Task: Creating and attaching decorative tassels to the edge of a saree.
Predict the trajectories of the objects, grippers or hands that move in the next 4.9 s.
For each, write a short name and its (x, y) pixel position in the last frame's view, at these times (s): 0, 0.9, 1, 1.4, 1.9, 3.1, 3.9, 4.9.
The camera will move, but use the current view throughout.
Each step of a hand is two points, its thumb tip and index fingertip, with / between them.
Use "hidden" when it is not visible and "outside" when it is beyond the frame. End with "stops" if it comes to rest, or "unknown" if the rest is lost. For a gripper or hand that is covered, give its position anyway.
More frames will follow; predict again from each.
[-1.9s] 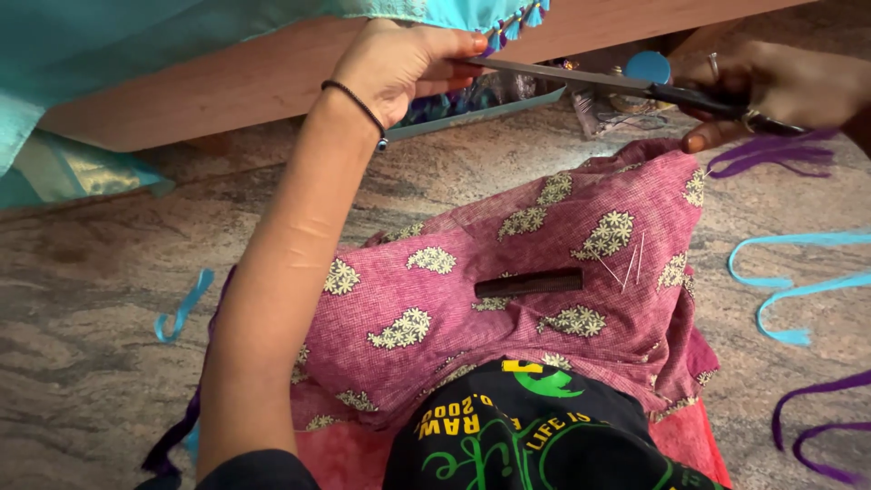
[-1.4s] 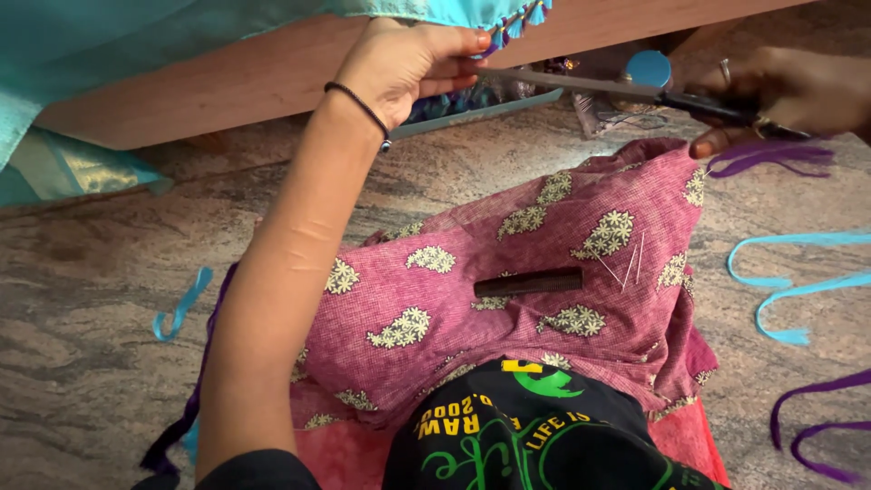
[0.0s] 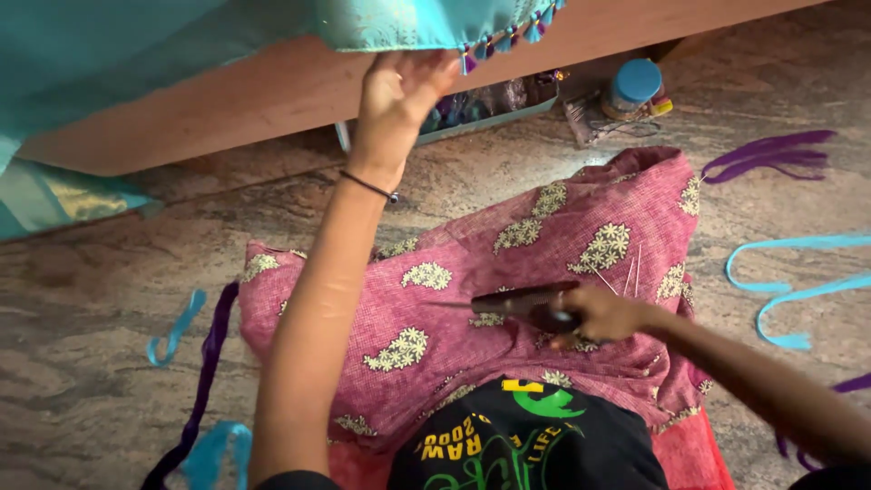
black-handled tailor's scissors: (506, 306) (508, 338) (507, 338) (507, 339) (507, 339) (507, 339) (503, 333) (616, 119)
turquoise saree with tassels: (272, 24) (273, 27) (273, 25) (287, 14) (270, 15) outside outside outside
left hand: (454, 68)/(448, 45) (455, 40)/(472, 56) (471, 55)/(484, 68) (482, 83)/(481, 67) (469, 103)/(473, 90) (447, 58)/(439, 46) (449, 60)/(459, 62) outside
right hand: (552, 349)/(541, 328) (547, 375)/(541, 356) (554, 371)/(552, 348) (512, 82)/(504, 70) (488, 66)/(474, 82) (463, 70)/(455, 72) (541, 350)/(546, 338) (587, 220)/(631, 207)

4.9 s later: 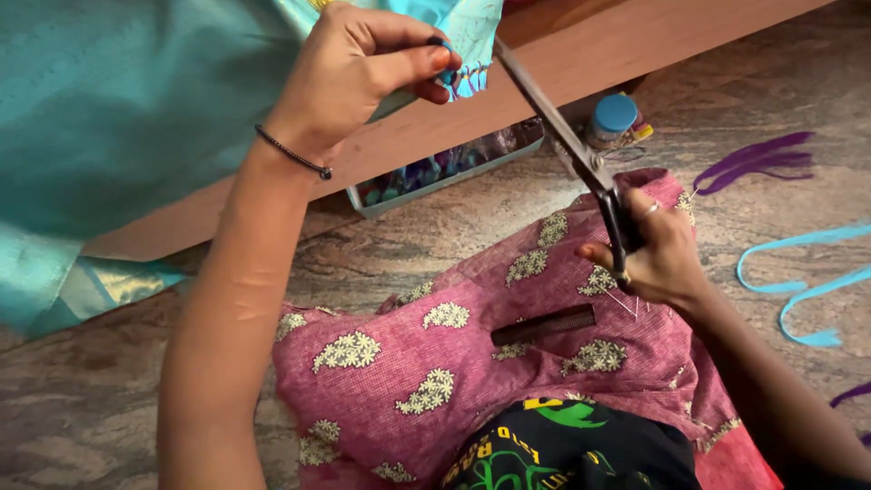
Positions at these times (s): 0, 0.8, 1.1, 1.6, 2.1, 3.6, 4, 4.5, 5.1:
black-handled tailor's scissors: (588, 163) (559, 151) (563, 150) (578, 142) (577, 134) (579, 165) (564, 164) stops
turquoise saree with tassels: (211, 82) (217, 86) (222, 87) (223, 85) (202, 107) (221, 99) (228, 95) (223, 93) (221, 99)
right hand: (582, 250)/(621, 233) (556, 230)/(596, 220) (558, 225)/(600, 220) (577, 221)/(624, 208) (581, 204)/(632, 193) (574, 256)/(630, 233) (555, 246)/(611, 235) (548, 235)/(592, 229) (548, 243)/(598, 233)

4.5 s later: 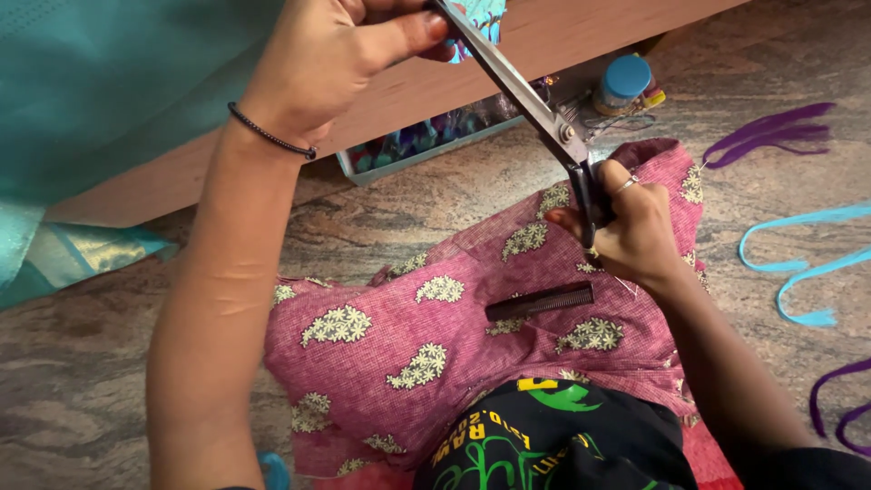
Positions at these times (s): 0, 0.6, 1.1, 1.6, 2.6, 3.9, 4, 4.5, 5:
black-handled tailor's scissors: (563, 137) (563, 137) (560, 141) (570, 134) (574, 125) (512, 372) (516, 369) (521, 363) (521, 363)
turquoise saree with tassels: (191, 61) (189, 68) (189, 69) (183, 75) (176, 85) (239, 92) (244, 88) (254, 72) (259, 48)
left hand: (433, 25)/(447, 16) (433, 17)/(448, 13) (428, 18)/(440, 15) (425, 26)/(441, 13) (423, 30)/(437, 27) (423, 90)/(422, 81) (422, 91)/(426, 87) (425, 95)/(429, 96) (369, 78)/(410, 50)
right hand: (551, 214)/(598, 207) (551, 222)/(603, 211) (546, 216)/(590, 210) (565, 220)/(623, 204) (576, 208)/(632, 193) (586, 398)/(562, 375) (568, 387)/(555, 366) (495, 73)/(477, 56) (484, 88)/(495, 77)

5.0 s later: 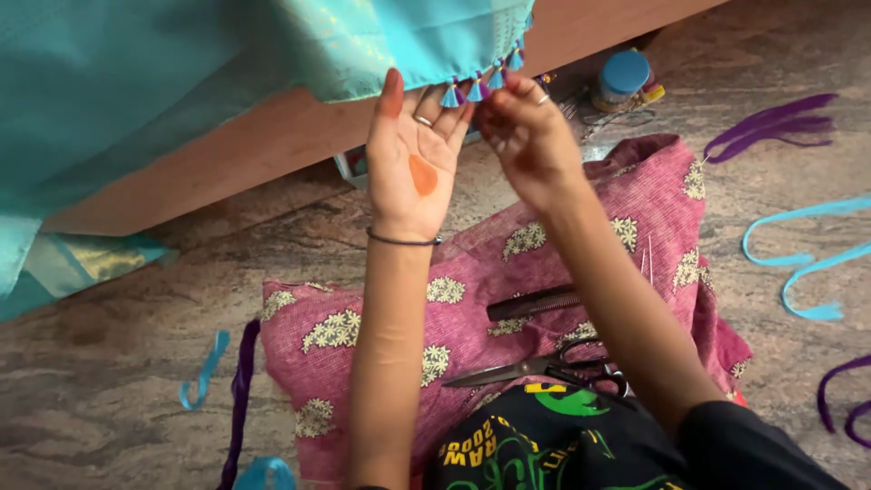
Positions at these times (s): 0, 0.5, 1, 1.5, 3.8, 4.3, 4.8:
black-handled tailor's scissors: (538, 365) (538, 365) (538, 365) (538, 365) (663, 97) (656, 89) (649, 82)
turquoise saree with tassels: (272, 54) (278, 60) (283, 59) (279, 59) hidden hidden (101, 166)
left hand: (382, 84)/(421, 56) (399, 82)/(425, 78) (397, 81)/(435, 67) (459, 79)/(475, 93) unknown
right hand: (494, 94)/(504, 83) (588, 19)/(580, 8) (591, 49)/(580, 55) (519, 202)/(513, 198) (808, 149)/(790, 123) unknown

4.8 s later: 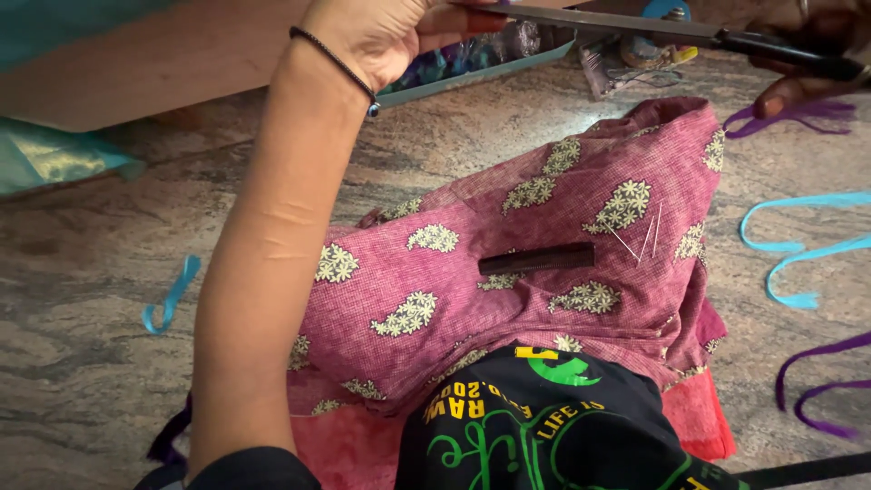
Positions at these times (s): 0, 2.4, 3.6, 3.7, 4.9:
black-handled tailor's scissors: (705, 35) hidden (548, 344) (547, 343) (631, 348)
turquoise saree with tassels: (61, 22) outside outside outside outside
left hand: outside outside (340, 5)/(345, 8) (318, 19)/(328, 21) outside

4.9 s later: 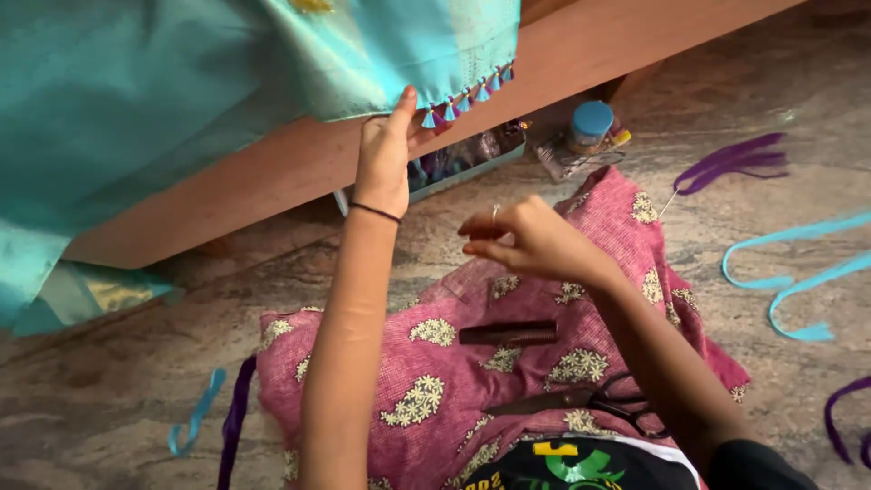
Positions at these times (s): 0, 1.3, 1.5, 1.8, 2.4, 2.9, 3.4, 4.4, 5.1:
black-handled tailor's scissors: (577, 397) (577, 397) (577, 397) (577, 397) (577, 397) (577, 397) (582, 402) (580, 207) (552, 190)
turquoise saree with tassels: (259, 71) (278, 94) (291, 94) (262, 95) (274, 96) (280, 104) (285, 95) (201, 129) (187, 135)
left hand: (410, 91)/(431, 101) (501, 154)/(497, 148) (475, 156)/(453, 150) (441, 151)/(431, 138) (446, 149)/(433, 135) (447, 142)/(432, 143) (460, 148)/(450, 152) (424, 95)/(440, 91) (419, 80)/(435, 80)
right hand: (469, 254)/(465, 238) (456, 166)/(451, 175) (465, 173)/(465, 179) (469, 158)/(462, 154) (471, 159)/(471, 151) (484, 161)/(487, 158) (605, 403)/(596, 390) (580, 284)/(631, 267) (556, 266)/(607, 255)

